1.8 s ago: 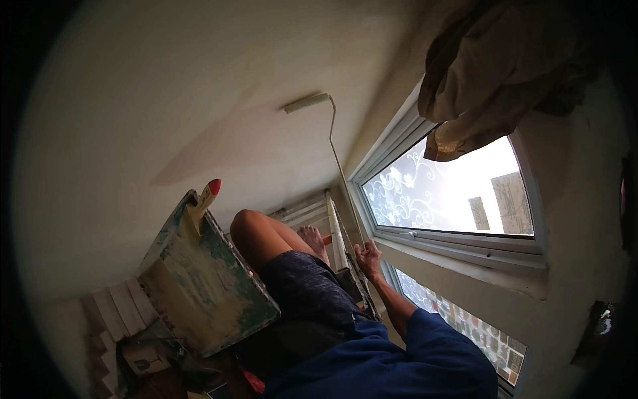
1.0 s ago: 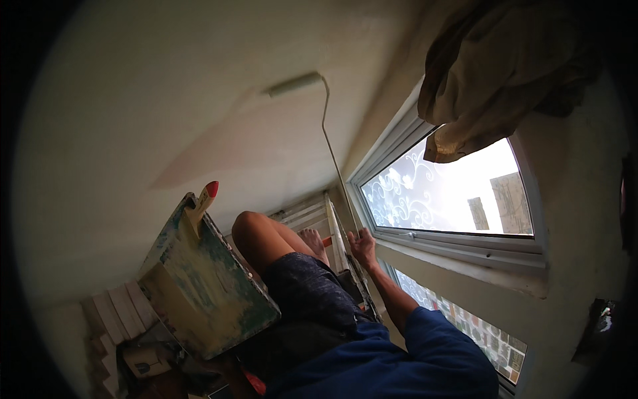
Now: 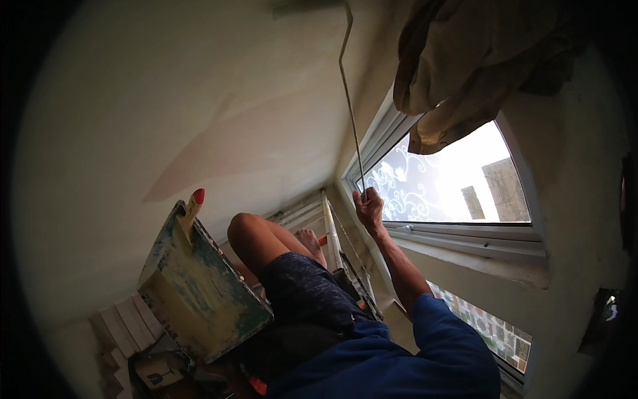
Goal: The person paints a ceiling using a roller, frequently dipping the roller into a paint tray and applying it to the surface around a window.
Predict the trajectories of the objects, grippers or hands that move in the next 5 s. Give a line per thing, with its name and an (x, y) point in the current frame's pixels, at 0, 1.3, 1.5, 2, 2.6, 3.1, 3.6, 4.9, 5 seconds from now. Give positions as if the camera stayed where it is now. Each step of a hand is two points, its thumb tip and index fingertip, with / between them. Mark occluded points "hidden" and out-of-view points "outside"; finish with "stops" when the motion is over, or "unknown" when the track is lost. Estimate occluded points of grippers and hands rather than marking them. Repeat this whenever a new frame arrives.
long-handled paint roller: (348, 96) (357, 144) (363, 114) (360, 136) (364, 136) (352, 140) (341, 144) (288, 124) (296, 136)
paintbrush with red-tipped handle: (191, 212) (182, 215) (186, 213) (188, 212) (187, 212) (188, 210) (188, 211) (196, 212) (205, 209)
left hand: (198, 357)/(196, 343) (199, 354)/(195, 343) (199, 353)/(195, 343) (200, 352)/(195, 342) (201, 351)/(195, 343) (203, 350)/(195, 343) (204, 351)/(196, 345) (213, 354)/(197, 351) (212, 352)/(197, 349)
right hand: (355, 192)/(365, 200) (369, 229)/(378, 236) (370, 205)/(379, 214) (375, 218)/(383, 226) (376, 218)/(383, 225) (369, 229)/(377, 236) (359, 226)/(369, 234) (326, 213)/(335, 215) (330, 218)/(340, 220)

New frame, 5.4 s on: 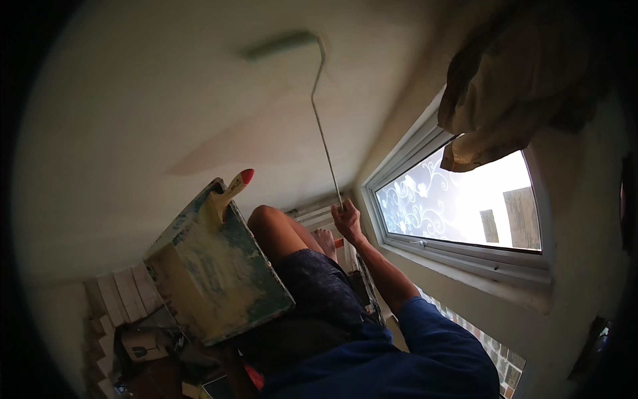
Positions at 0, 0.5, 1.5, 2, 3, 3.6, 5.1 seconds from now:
long-handled paint roller: (318, 118) (314, 120) (289, 101) (340, 164) (317, 172) (310, 215) (387, 293)
green paint tray: (216, 268) (220, 270) (220, 266) (218, 263) (220, 268) (265, 227) (298, 243)
paintbrush with red-tipped handle: (230, 193) (235, 193) (241, 190) (246, 182) (294, 223) (358, 194) (403, 258)
left hand: (209, 332)/(195, 327) (209, 336)/(197, 329) (223, 326)/(192, 327) (219, 325)/(188, 326) (185, 311)/(169, 291) (202, 274)/(205, 251) (189, 262)/(206, 235)
right hand: (335, 207)/(344, 211) (335, 206)/(343, 209) (310, 192)/(318, 195) (371, 242)/(378, 244) (406, 302)/(413, 304) (388, 344)/(405, 339) (440, 369)/(451, 362)

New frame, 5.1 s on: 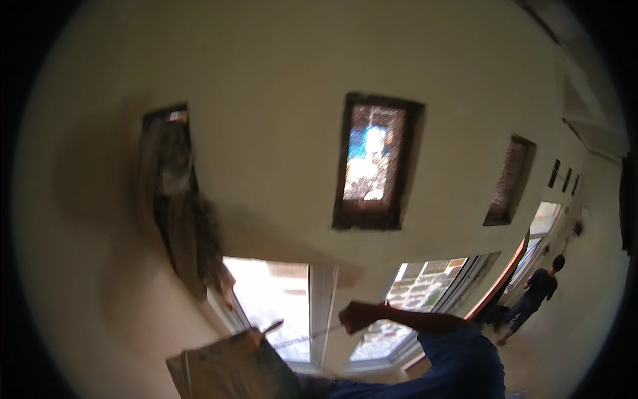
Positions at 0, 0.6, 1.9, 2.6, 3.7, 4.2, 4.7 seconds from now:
long-handled paint roller: (274, 345) (258, 339) (266, 348) (277, 345) (325, 257) (293, 260) (280, 264)
green paint tray: (231, 371) (229, 382) (227, 384) (231, 383) (222, 396) outside outside
paintbrush with red-tipped handle: (264, 332) (264, 330) (261, 331) (260, 333) (240, 343) (234, 349) (231, 351)
right hand: (349, 328)/(349, 321) (344, 307)/(343, 295) (347, 298)/(342, 288) (346, 307)/(348, 296) (326, 338)/(337, 338) (288, 341)/(297, 340) (272, 345)/(281, 343)

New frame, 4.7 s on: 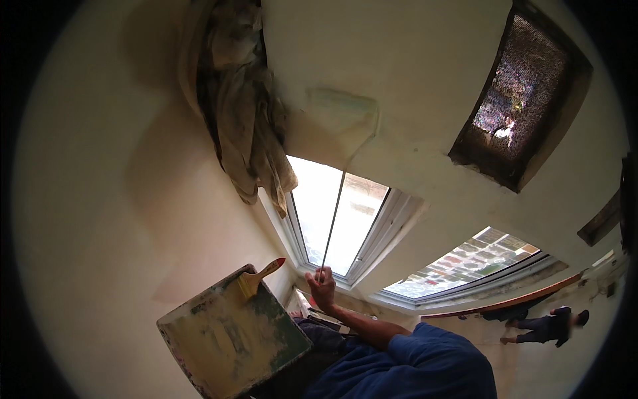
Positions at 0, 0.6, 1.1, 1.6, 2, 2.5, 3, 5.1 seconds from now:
long-handled paint roller: (342, 180) (340, 178) (328, 187) (321, 169) (313, 157) (304, 138) (302, 136) (335, 178)
left hand: (217, 393)/(202, 380) (221, 393)/(201, 380) (222, 393)/(202, 382) (226, 393)/(202, 383) (230, 388)/(204, 381) (228, 387)/(204, 377) (221, 385)/(202, 375) unknown
right hand: (307, 274)/(317, 274) (300, 268)/(310, 268) (299, 271)/(309, 273) (294, 256)/(302, 258) (291, 249)/(300, 251) (285, 235)/(294, 237) (286, 234)/(295, 236) (306, 268)/(310, 266)

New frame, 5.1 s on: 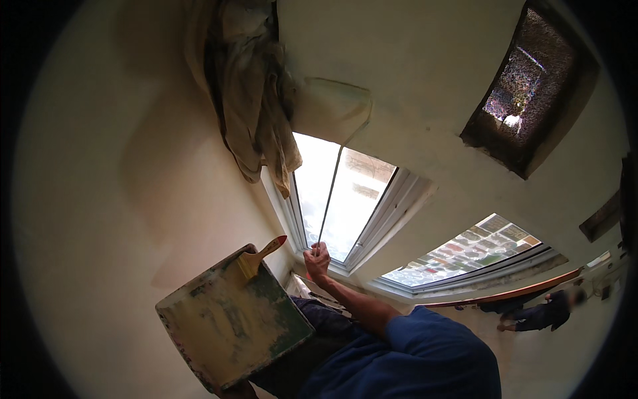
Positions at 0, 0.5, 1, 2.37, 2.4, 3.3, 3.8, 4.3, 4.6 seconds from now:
long-handled paint roller: (338, 160) (348, 190) (376, 185) (404, 211) (404, 207) (384, 214) (387, 215) (396, 230) (395, 233)
paintbrush with red-tipped handle: hidden hidden (271, 252) (263, 251) stops
right hand: (308, 253)/(312, 251) (346, 279)/(352, 274) (342, 278)/(347, 273) (360, 287)/(366, 283) (358, 284)/(364, 279) (347, 280)/(353, 274) (357, 280)/(363, 277) (369, 289)/(368, 296) (369, 286)/(366, 292)

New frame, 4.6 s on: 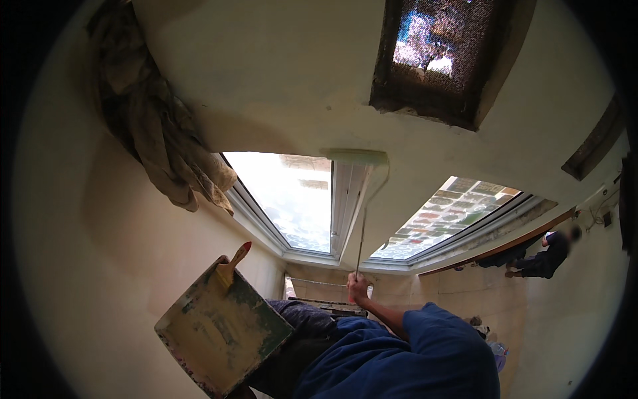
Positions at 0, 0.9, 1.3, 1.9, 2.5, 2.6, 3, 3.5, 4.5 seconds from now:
long-handled paint roller: (364, 214) (350, 179) (352, 169) (352, 140) (385, 111) (372, 107) (328, 140) (314, 138) (283, 121)
green paint tray: (222, 329) (221, 329) (220, 328) (217, 327) (227, 299) (228, 296) (221, 313) (214, 317) hidden
paintbrush with red-tipped handle: (232, 264) (228, 263) (226, 261) (220, 257) (260, 239) (261, 236) (244, 247) (231, 252) hidden
left hand: (221, 389)/(202, 378) (218, 394)/(201, 377) (225, 386)/(203, 377) (222, 385)/(204, 372) (196, 365)/(188, 349) (197, 362)/(189, 345) (208, 373)/(194, 357) (224, 362)/(196, 370) unknown
right hand: (350, 272)/(349, 279) (333, 252)/(333, 258) (332, 248)/(332, 254) (331, 239)/(330, 246) (327, 248)/(336, 243) (321, 249)/(330, 242) (317, 261)/(321, 253) (303, 256)/(306, 248) (285, 244)/(286, 235)

